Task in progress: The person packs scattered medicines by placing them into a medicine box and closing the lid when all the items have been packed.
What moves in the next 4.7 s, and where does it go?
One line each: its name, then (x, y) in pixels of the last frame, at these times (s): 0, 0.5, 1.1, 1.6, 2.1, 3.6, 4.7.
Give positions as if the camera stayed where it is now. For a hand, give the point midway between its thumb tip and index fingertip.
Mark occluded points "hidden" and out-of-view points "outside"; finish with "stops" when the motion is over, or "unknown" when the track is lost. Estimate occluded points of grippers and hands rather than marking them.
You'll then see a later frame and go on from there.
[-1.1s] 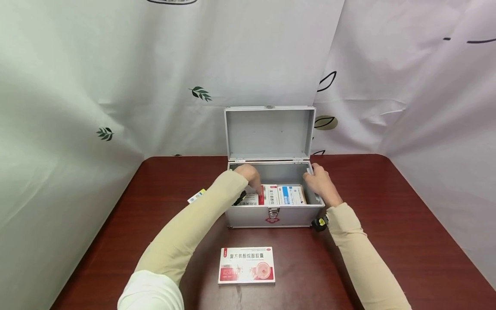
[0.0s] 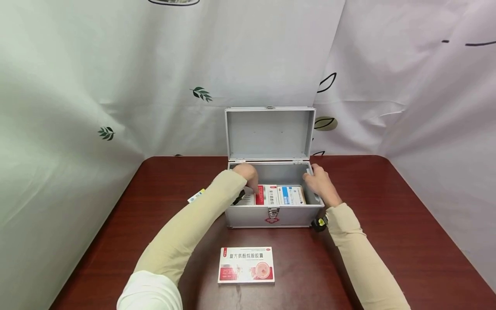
red and white medicine box with round picture: (246, 265) (246, 265) (246, 265) (246, 265) (249, 263) (263, 185) (267, 193)
left hand: (251, 191) (270, 191) (258, 265) (246, 272) (248, 267) (271, 177) (272, 187)

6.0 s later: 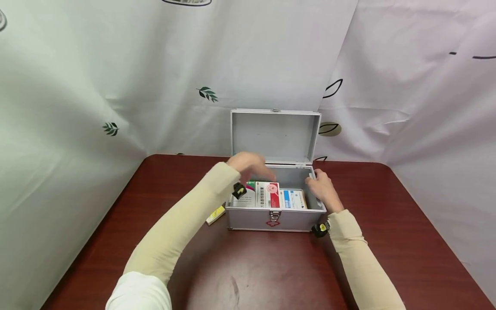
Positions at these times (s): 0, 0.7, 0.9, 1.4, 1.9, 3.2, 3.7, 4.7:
yellow and white medicine box: (212, 213) (212, 213) (212, 213) (209, 208) (204, 190) (292, 193) (294, 200) (295, 202)
left hand: (266, 174) (199, 185) (201, 192) (205, 199) (205, 179) (294, 186) (297, 194) (298, 203)

